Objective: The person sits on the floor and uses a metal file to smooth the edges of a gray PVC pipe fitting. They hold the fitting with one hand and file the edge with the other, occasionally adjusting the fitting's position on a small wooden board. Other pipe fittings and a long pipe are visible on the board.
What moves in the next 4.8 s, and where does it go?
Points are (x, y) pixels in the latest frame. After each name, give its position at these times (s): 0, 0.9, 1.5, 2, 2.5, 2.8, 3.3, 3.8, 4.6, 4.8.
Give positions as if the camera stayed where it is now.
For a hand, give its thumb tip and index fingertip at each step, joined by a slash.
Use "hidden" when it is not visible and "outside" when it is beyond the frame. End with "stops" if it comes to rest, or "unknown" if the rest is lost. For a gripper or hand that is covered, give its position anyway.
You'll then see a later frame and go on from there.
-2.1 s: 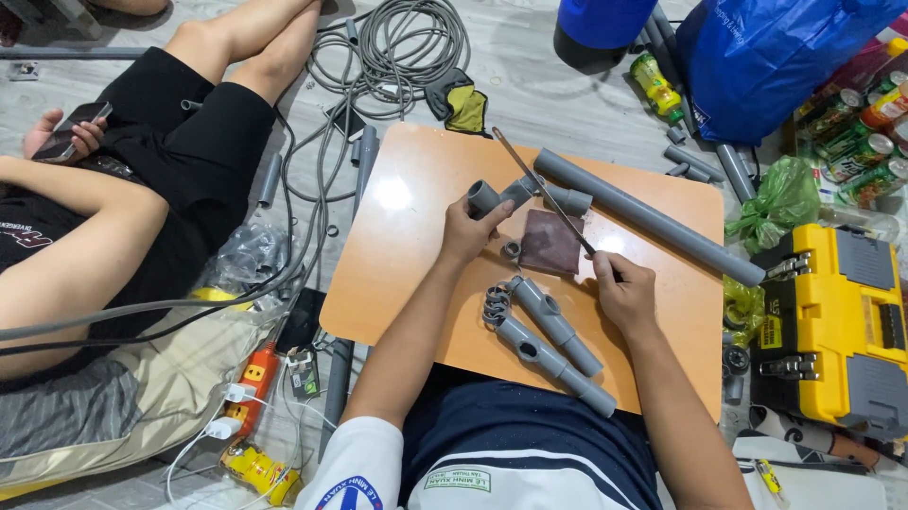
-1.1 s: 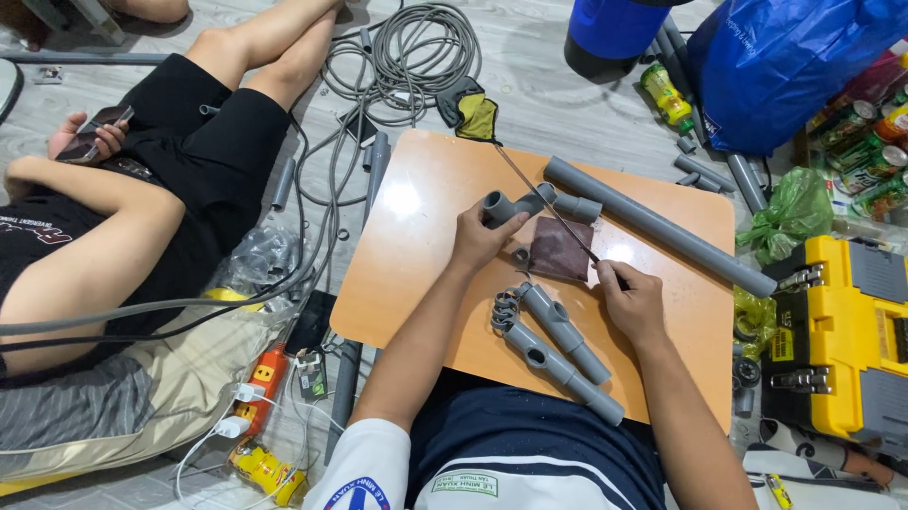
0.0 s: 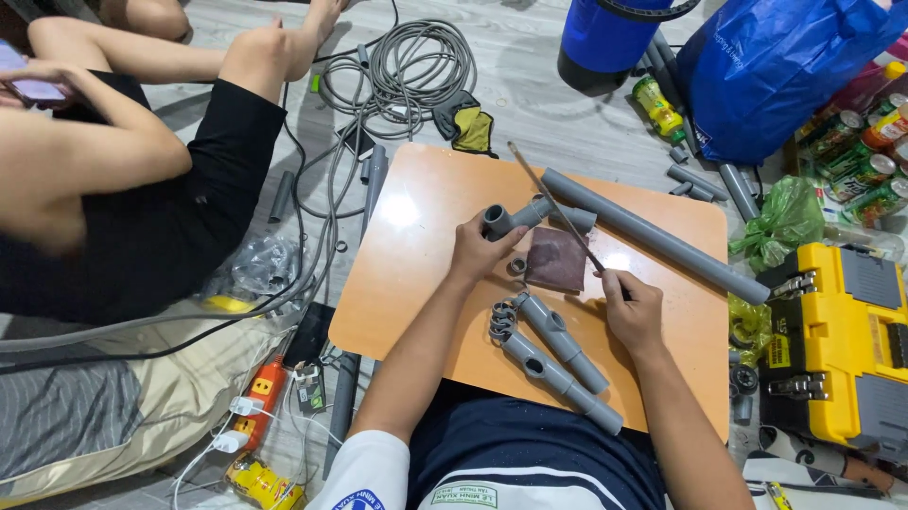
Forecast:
long thin metal file: (555, 205) (552, 206) (551, 205) (545, 212) (541, 219) (536, 219) (541, 217) stops

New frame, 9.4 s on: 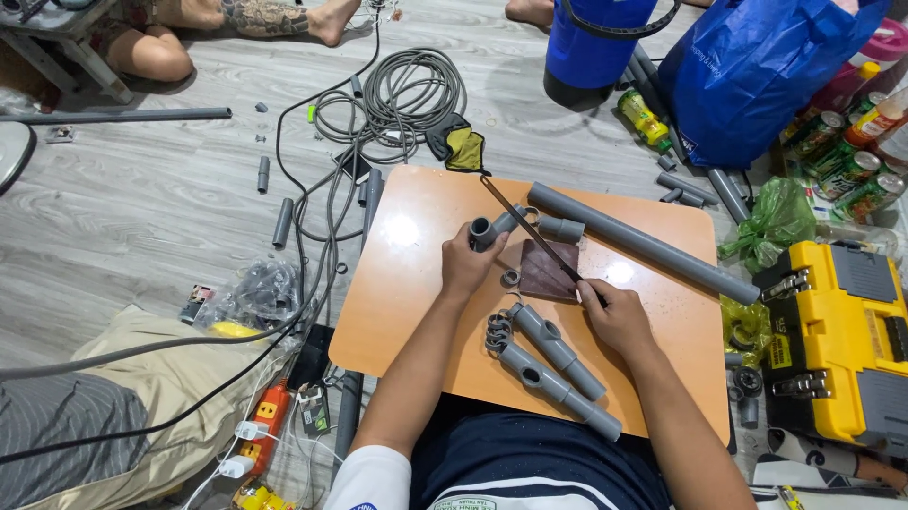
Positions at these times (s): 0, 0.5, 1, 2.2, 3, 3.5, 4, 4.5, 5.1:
gray PVC tee pipe fitting: (495, 227) (516, 240) (493, 228) (533, 254) (526, 249) (536, 262) (519, 252) (508, 237) (519, 246)
left hand: (518, 246)/(497, 236) (523, 256)/(511, 237) (508, 238)/(487, 227) (530, 272)/(522, 249) (527, 265)/(521, 243) (533, 284)/(529, 252) (532, 266)/(521, 245) (520, 250)/(504, 239) (526, 260)/(512, 253)
right hand: (586, 287)/(583, 294) (575, 289)/(580, 305) (570, 293)/(579, 304) (568, 281)/(578, 300) stops

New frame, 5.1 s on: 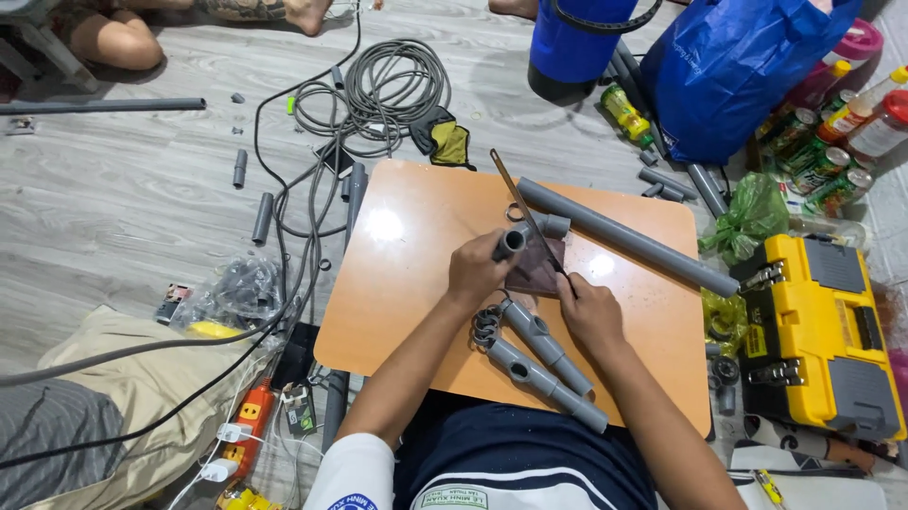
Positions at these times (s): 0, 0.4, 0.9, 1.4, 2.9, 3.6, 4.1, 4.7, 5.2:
gray PVC tee pipe fitting: (514, 239) (514, 238) (499, 230) (476, 215) (470, 225) (468, 233) (466, 225) stops
long thin metal file: (526, 213) (527, 210) (525, 196) (547, 189) (545, 219) (558, 275) (546, 303) (534, 238) (541, 208)
left hand: (520, 254)/(507, 246) (519, 257)/(505, 237) (513, 240)/(496, 227) (476, 221)/(463, 206) (478, 238)/(472, 210) (477, 241)/(476, 226) (471, 233)/(477, 220) stops
right hand: (561, 278)/(570, 299) (560, 273)/(564, 291) (558, 273)/(557, 270) (580, 263)/(567, 265) (585, 268)/(571, 270) (591, 308)/(582, 304) (587, 336)/(573, 336) (578, 285)/(565, 294) (582, 270)/(569, 285)

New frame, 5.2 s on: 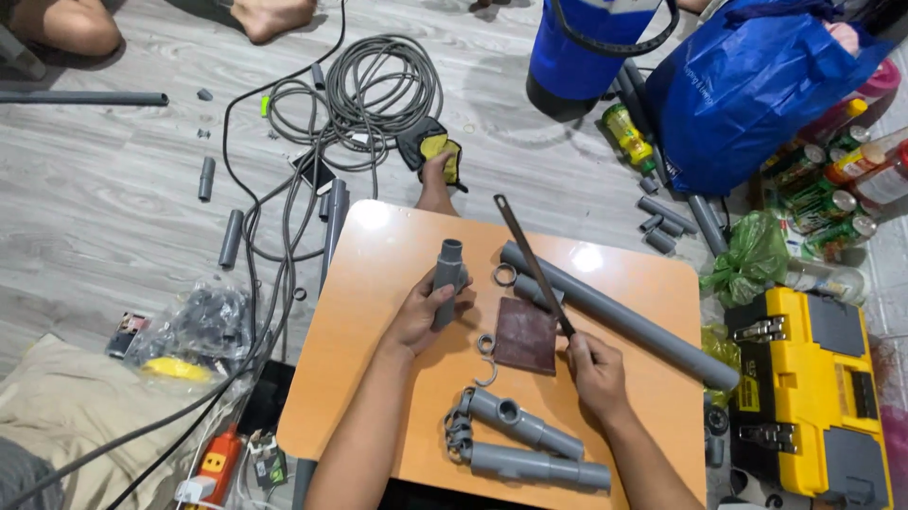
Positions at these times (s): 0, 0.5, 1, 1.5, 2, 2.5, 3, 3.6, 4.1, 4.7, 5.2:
gray PVC tee pipe fitting: (447, 280) (458, 277) (476, 290) (472, 286) (473, 287) (479, 290) (467, 278) (485, 291) (484, 292) (462, 272) (471, 279)
long thin metal file: (533, 265) (517, 261) (488, 287) (478, 285) stops
left hand: (451, 291)/(458, 270) (475, 300)/(468, 271) (482, 311)/(477, 278) (483, 307)/(473, 277) (487, 303)/(479, 275) (488, 311)/(482, 281) (476, 295)/(466, 274) (485, 312)/(480, 284) (486, 311)/(480, 284) (467, 292)/(456, 271) (474, 296)/(464, 276)
right hand: (577, 339)/(563, 353) (567, 336)/(558, 328) (549, 344)/(547, 332) stops

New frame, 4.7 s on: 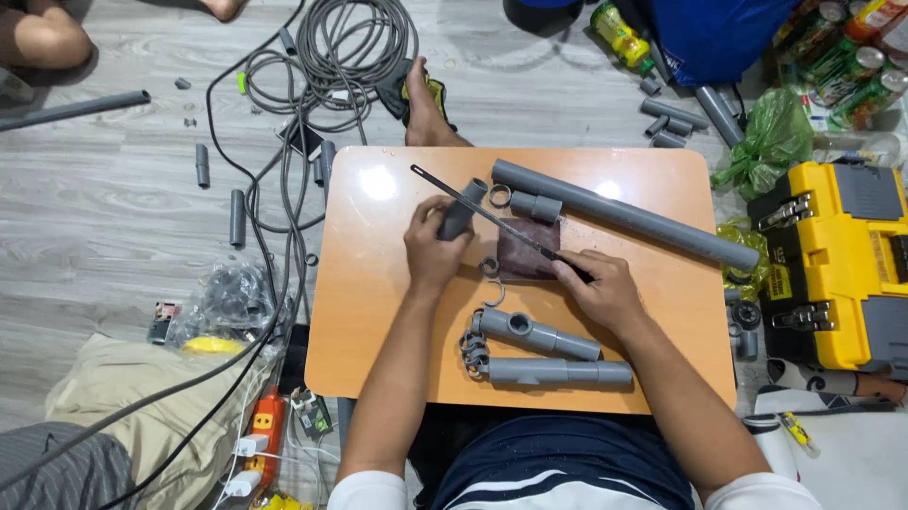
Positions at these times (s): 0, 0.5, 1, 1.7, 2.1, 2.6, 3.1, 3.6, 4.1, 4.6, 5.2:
left hand: (471, 229)/(456, 209) (479, 231)/(464, 213) (477, 234)/(467, 213) (476, 231)/(465, 210) (473, 229)/(460, 204) (490, 232)/(471, 211) stops

